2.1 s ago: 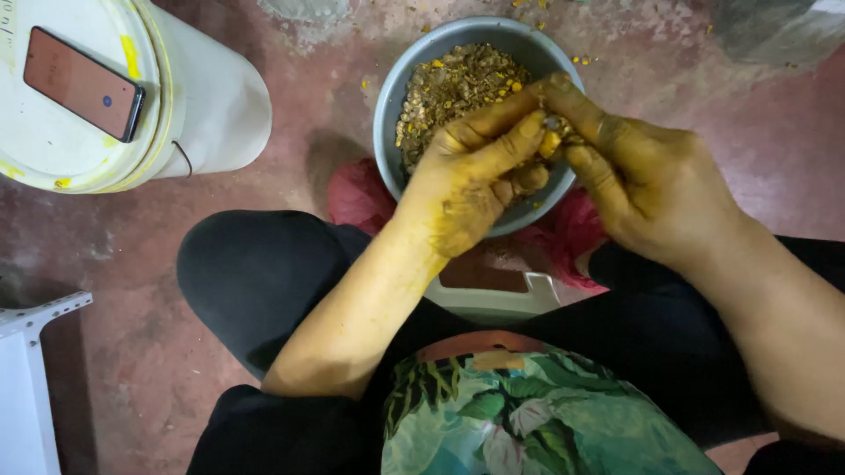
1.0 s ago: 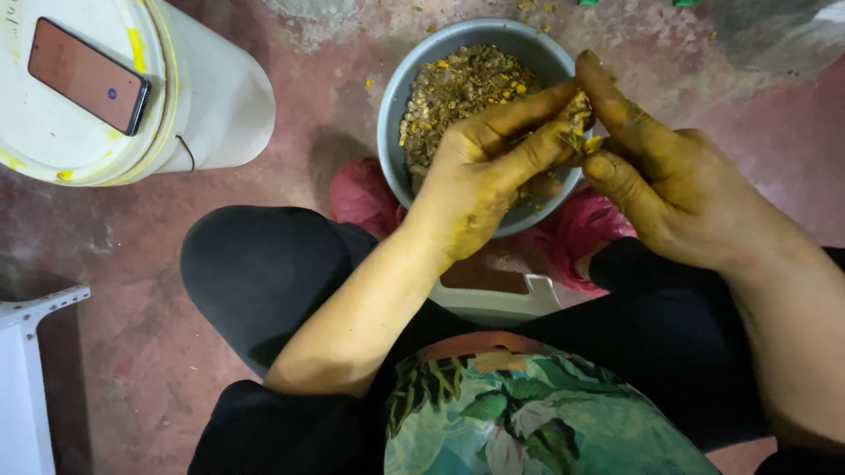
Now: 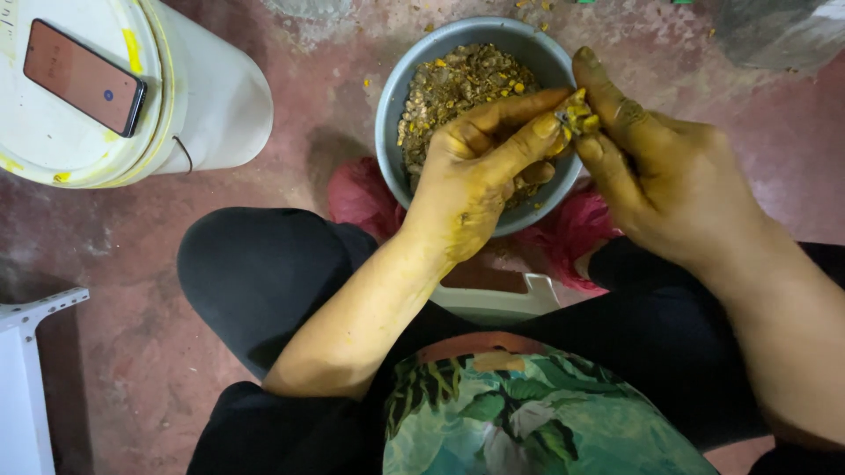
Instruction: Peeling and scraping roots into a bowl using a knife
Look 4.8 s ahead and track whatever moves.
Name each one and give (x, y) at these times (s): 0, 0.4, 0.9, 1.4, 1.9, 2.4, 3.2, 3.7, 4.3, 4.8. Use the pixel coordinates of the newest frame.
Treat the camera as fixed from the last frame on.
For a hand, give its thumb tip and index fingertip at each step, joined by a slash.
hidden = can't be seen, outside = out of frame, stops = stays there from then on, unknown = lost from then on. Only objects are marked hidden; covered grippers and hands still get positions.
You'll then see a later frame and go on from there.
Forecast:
small metal-bladed knife: (570, 123) (564, 124) (567, 115) (575, 117) (588, 128) (573, 157) (570, 163) (567, 167) (592, 148) (603, 130)
small turmeric root piece: (573, 116) (568, 122) (560, 138) (570, 142) (563, 122) (573, 127) (565, 130) (565, 133) (576, 135) (583, 111)
left hand: (548, 128)/(562, 95) (545, 129)/(561, 98) (548, 129)/(556, 117) (560, 138)/(569, 112) (546, 118)/(561, 86) (553, 130)/(578, 94) (546, 126)/(574, 97) (544, 128)/(571, 102) (554, 140)/(581, 110) (565, 147)/(572, 83)
right hand: (584, 145)/(589, 60) (578, 148)/(576, 66) (590, 135)/(583, 73) (595, 139)/(579, 81) (602, 157)/(600, 64) (590, 178)/(595, 57) (585, 185)/(594, 73) (577, 181)/(586, 83) (595, 155)/(585, 89) (600, 142)/(601, 57)

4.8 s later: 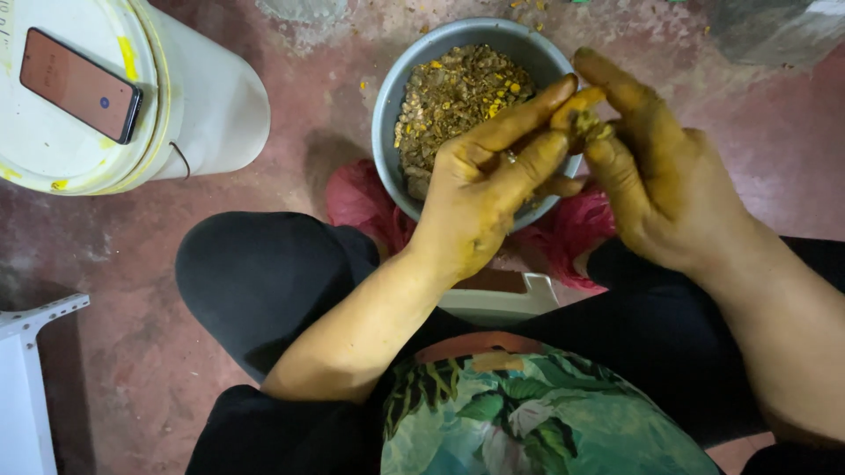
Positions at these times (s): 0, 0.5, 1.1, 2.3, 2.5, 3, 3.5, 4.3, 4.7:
small metal-bladed knife: (597, 131) (594, 97) (577, 95) (564, 126) (560, 142) (577, 147) (692, 106) (566, 84) (519, 123)
small turmeric root piece: (577, 112) (581, 124) (524, 7) hidden hidden hidden hidden hidden hidden
left hand: (559, 148)/(565, 85) (570, 164)/(570, 113) (505, 84)/(464, 50) (550, 125)/(539, 102) (539, 123)/(537, 108) (570, 148)/(549, 132) (475, 176)/(446, 172) (451, 188)/(440, 175) (460, 193)/(434, 176)
right hand: (594, 143)/(594, 58) (602, 116)/(593, 64) (590, 123)/(586, 79) (545, 165)/(574, 126) (542, 178)/(552, 104) (573, 177)/(601, 165) (685, 166)/(720, 141) (558, 118)/(545, 142) (521, 159)/(523, 158)

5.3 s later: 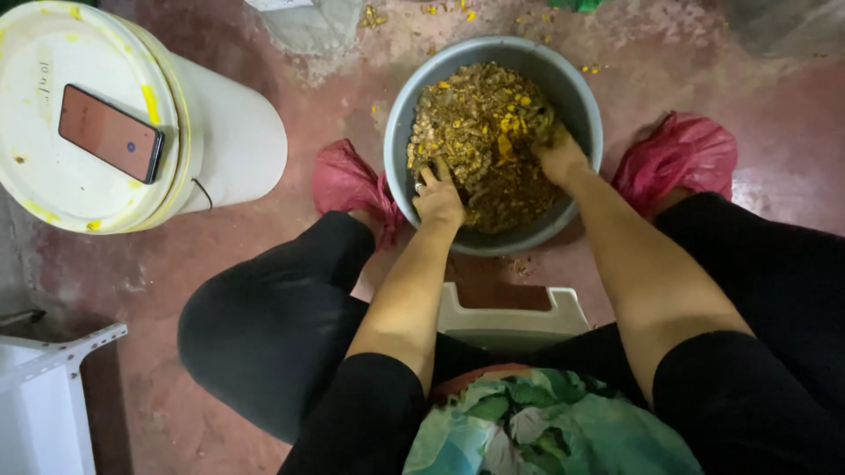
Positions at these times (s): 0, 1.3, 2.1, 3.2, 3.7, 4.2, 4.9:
small metal-bladed knife: (539, 129) (528, 133) (529, 142) (493, 171) (498, 170) (519, 130) (496, 172)
large round brown turmeric root: hidden hidden hidden (460, 163) (463, 158) (463, 152) (495, 142)
left hand: (451, 218)/(438, 160) (454, 192)/(433, 163) (496, 140)/(469, 126) (471, 161)/(459, 149) (457, 139)/(456, 136) (459, 121)/(471, 136) (488, 98)/(517, 124)
right hand: (530, 140)/(544, 126) (526, 179)/(533, 167) (523, 188)/(524, 166) (507, 200)/(505, 193) (505, 197)/(507, 196) (504, 151)/(511, 153) (525, 203)/(533, 109)

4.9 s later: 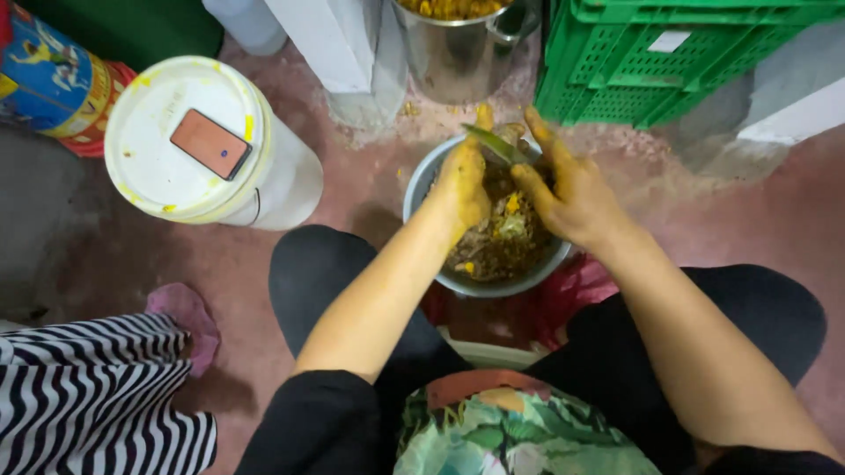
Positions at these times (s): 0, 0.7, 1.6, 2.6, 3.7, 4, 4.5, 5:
small metal-bladed knife: (502, 148) (506, 135) (530, 155) (513, 190) (517, 172) (530, 148) stops
large round brown turmeric root: (502, 142) (516, 185) (505, 172) (503, 178) (507, 167) stops
left hand: (500, 110)/(517, 135) (510, 158)/(521, 167) (494, 146)/(510, 147) (450, 173)/(508, 162) (469, 153)/(482, 136) (472, 155)/(488, 135) (473, 161)/(496, 138) (472, 172)/(503, 145)
right hand: (519, 169)/(526, 110) (498, 135)/(502, 145) (513, 188)/(542, 173) (507, 205)/(531, 190) (507, 197)/(533, 182) (510, 192)/(544, 178) stops

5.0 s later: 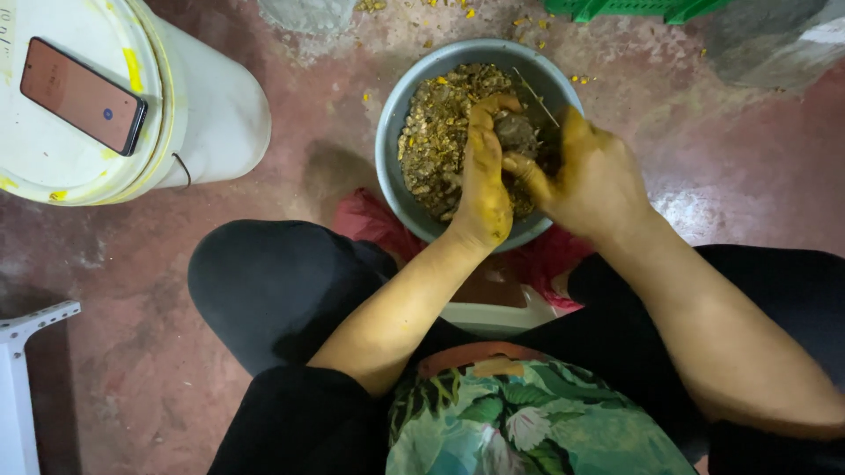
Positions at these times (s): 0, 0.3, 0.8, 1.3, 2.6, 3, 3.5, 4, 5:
small metal-bladed knife: (540, 102) (515, 138) (520, 125) (548, 109) (546, 108) (530, 133) (513, 140) (609, 85) (619, 56)
large round brown turmeric root: (516, 133) (510, 135) (507, 135) (518, 134) (520, 135) (515, 136) (513, 130) (557, 110) (527, 81)
left hand: (461, 144)/(502, 98) (460, 153)/(508, 106) (460, 142)/(491, 110) (462, 117)/(513, 91) (462, 131)/(513, 106) (508, 139)/(519, 101) (468, 129)/(514, 98) (567, 128)/(574, 100) (578, 84)/(547, 106)
right hand: (508, 163)/(557, 139) (515, 169)/(542, 155) (506, 165)/(542, 143) (496, 177)/(561, 123) (506, 160)/(561, 128) (514, 155)/(543, 138) (515, 161)/(540, 152) (589, 122)/(598, 154) (609, 77)/(598, 115)

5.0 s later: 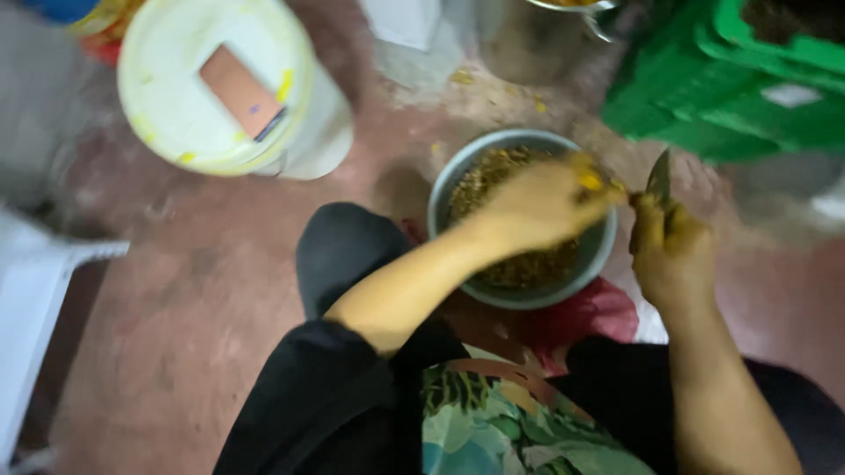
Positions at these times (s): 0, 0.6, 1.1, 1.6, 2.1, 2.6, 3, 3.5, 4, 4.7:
small metal-bladed knife: (659, 185) (609, 211) (606, 212) (615, 204) (606, 195) (577, 213) (606, 195) (577, 215) (574, 209) (567, 200)
large round brown turmeric root: (590, 182) (565, 163) (579, 161) (571, 187) (582, 203) (567, 200) (577, 212) (563, 203) stops
left hand: (627, 196)/(598, 203) (577, 123)/(585, 171) (583, 130)/(591, 162) (581, 155)/(573, 179) (577, 163)/(592, 200) (546, 176)/(562, 192) (581, 178)/(589, 180) (560, 170)/(572, 186) (550, 183)/(560, 196) (551, 176)/(557, 197)
right hand: (648, 197)/(632, 222) (602, 225)/(612, 250) (595, 233)/(611, 240) (616, 223)/(620, 235) (568, 228)/(612, 221) (560, 232)/(583, 225) (560, 234)/(613, 215) (559, 229)/(589, 224) (561, 229)/(587, 221) (556, 228)/(579, 219)

